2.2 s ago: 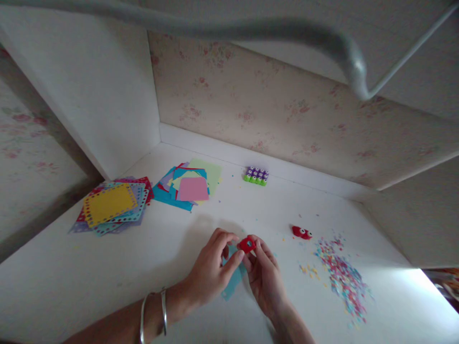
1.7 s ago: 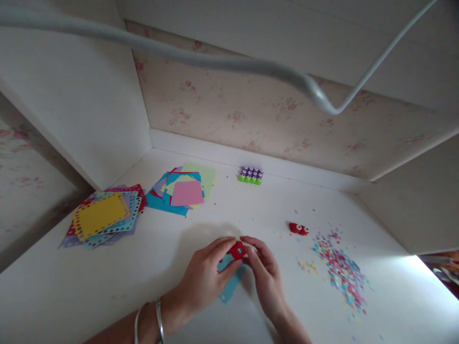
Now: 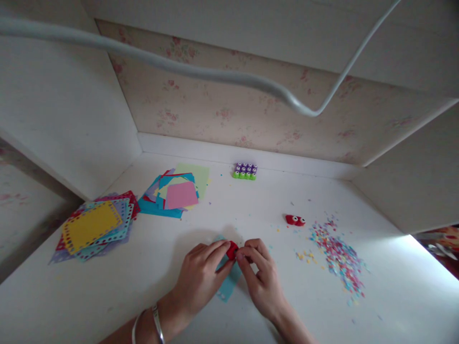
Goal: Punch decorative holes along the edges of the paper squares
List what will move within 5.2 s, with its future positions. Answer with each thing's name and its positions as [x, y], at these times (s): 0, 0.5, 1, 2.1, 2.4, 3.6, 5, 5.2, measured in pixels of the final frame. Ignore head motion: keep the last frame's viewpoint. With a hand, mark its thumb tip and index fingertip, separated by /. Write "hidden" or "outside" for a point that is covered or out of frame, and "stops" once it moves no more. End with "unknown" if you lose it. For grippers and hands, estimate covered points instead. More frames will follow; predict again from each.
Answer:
red craft punch: [232, 250] [231, 249] [232, 252] [233, 250] [231, 248] [237, 248] [238, 257] [237, 261]
right hand: [242, 255]/[235, 260] [240, 261]/[231, 255] [241, 255]/[233, 260] [243, 265]/[235, 260] [241, 264]/[231, 252] [243, 256]/[240, 238] [245, 269]/[242, 248] [246, 270]/[242, 252]

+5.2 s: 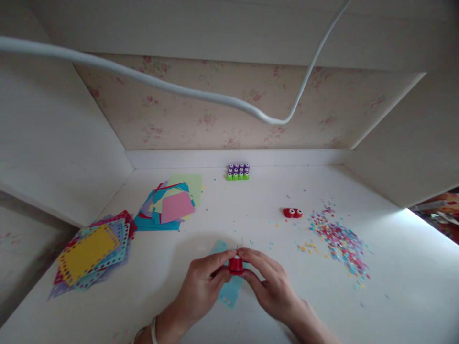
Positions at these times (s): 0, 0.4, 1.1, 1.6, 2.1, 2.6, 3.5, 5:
red craft punch: [235, 265] [235, 258] [233, 255] [235, 253] [235, 255] [231, 248] [232, 249] [236, 264]
left hand: [230, 269]/[238, 254] [233, 269]/[236, 246] [234, 262]/[235, 247] [234, 262]/[233, 244] [236, 260]/[236, 250] [231, 253]/[227, 243] [234, 254]/[227, 243] [235, 273]/[238, 253]
right hand: [245, 273]/[238, 255] [244, 269]/[240, 250] [238, 265]/[235, 248] [241, 259]/[236, 246] [241, 260]/[238, 245] [244, 263]/[235, 254] [243, 263]/[233, 258] [237, 264]/[232, 270]

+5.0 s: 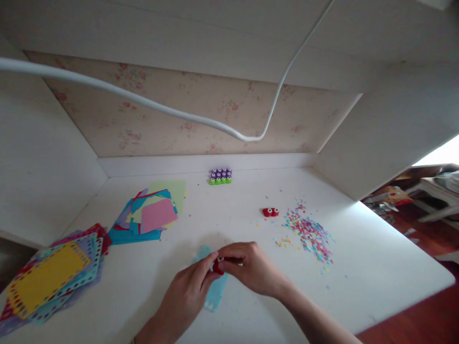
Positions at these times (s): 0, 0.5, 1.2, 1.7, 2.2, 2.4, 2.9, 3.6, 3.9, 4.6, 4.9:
red craft punch: [218, 266] [282, 210] [278, 212] stops
light blue paper square: [213, 287] [213, 287] [213, 287] [213, 287] [195, 264] [195, 271] [197, 268] [194, 271] stops
green craft punch: [229, 180] [229, 180] [229, 180] [227, 179] [226, 211] [220, 237] [221, 244] [216, 246] stops
left hand: [217, 275]/[219, 254] [206, 265]/[209, 260] [198, 262]/[207, 258] [195, 257]/[199, 244] [198, 265]/[197, 248] [195, 264]/[201, 246] [198, 249]/[204, 245] stops
right hand: [218, 265]/[214, 271] [284, 209]/[285, 207] [286, 200]/[283, 198] [232, 182]/[226, 176] [231, 210]/[228, 210] [228, 235]/[224, 232] [229, 242]/[227, 238] [227, 247]/[224, 242] [226, 249]/[223, 243] [226, 246]/[224, 242] [226, 244]/[226, 242]

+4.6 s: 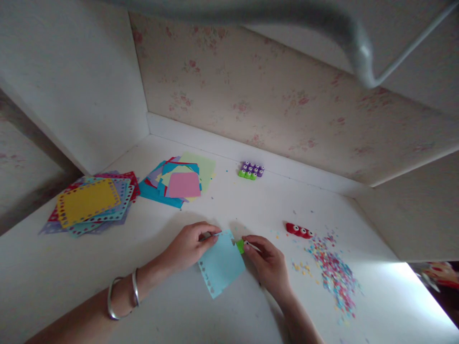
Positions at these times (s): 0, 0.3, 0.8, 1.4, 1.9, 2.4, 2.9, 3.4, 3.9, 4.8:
light blue paper square: [221, 264] [221, 262] [221, 260] [220, 262] [220, 263] [217, 251] [219, 233] stops
green craft punch: [241, 247] [241, 245] [241, 244] [240, 245] [240, 247] [238, 244] [241, 246] [251, 236] [246, 238] [245, 239]
left hand: [218, 238]/[223, 234] [218, 237]/[222, 234] [219, 237]/[222, 233] [218, 238]/[222, 234] [218, 237]/[221, 233] [218, 255]/[216, 219] [218, 229]/[215, 229] [224, 240]/[219, 229] [221, 236]/[218, 235] [220, 237]/[216, 239]
right hand: [246, 245]/[244, 240] [246, 243]/[245, 240] [247, 246]/[247, 241] [245, 250]/[245, 245] [247, 251]/[247, 247] [243, 247]/[241, 243] [243, 254]/[236, 239] [251, 247]/[250, 233] [250, 249]/[248, 236] [247, 252]/[245, 240]

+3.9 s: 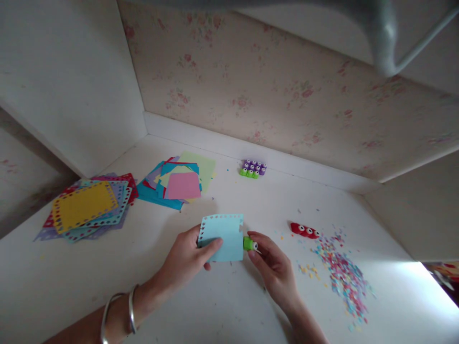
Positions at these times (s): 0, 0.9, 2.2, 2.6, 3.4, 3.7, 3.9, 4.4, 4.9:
light blue paper square: [222, 238] [221, 239] [222, 248] stops
green craft punch: [248, 244] [247, 246] [238, 250] [235, 247] [236, 243] [235, 243] [236, 245] [239, 251] [259, 254]
left hand: [222, 240]/[219, 238] [220, 240]/[217, 243] [230, 263]/[222, 223] [224, 269]/[227, 251] [226, 266]/[228, 251] [225, 266]/[228, 253] [226, 267]/[229, 253] [227, 271]/[231, 257] [224, 265]/[230, 254]
right hand: [253, 253]/[251, 239] [250, 256]/[247, 244] [244, 259]/[239, 245] [248, 259]/[238, 250] [251, 260]/[238, 251] [250, 255]/[237, 250] [246, 253]/[237, 250] [245, 259]/[240, 256] [266, 262]/[260, 255]

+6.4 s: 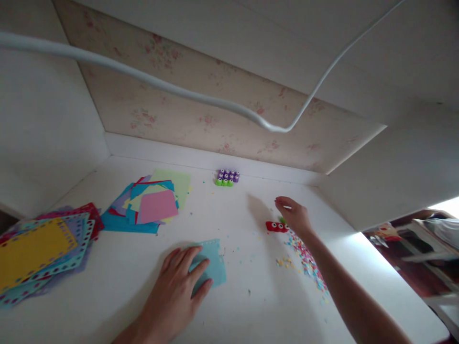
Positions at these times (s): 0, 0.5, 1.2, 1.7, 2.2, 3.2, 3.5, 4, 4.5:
light blue paper square: [208, 264] [198, 267] [203, 264] [205, 265] [204, 267] [205, 265] [206, 266] [208, 264] [207, 271]
green craft punch: [230, 183] [231, 186] [233, 255] [229, 255] [225, 259] [220, 260] [220, 260] [220, 261] [226, 261]
left hand: [206, 278]/[210, 262] [190, 264]/[193, 238] [199, 258]/[195, 238] [201, 261]/[197, 242] [202, 263]/[198, 242] [207, 283]/[209, 262] [208, 283]/[209, 262] [207, 285]/[210, 265] [206, 287]/[210, 269]
right hand: [277, 204]/[274, 201] [231, 186]/[228, 184] [236, 259]/[234, 251] [233, 260]/[231, 251] [228, 265]/[226, 257] [232, 276]/[220, 267] [230, 274]/[217, 267] [225, 265]/[218, 264] [229, 265]/[226, 263]

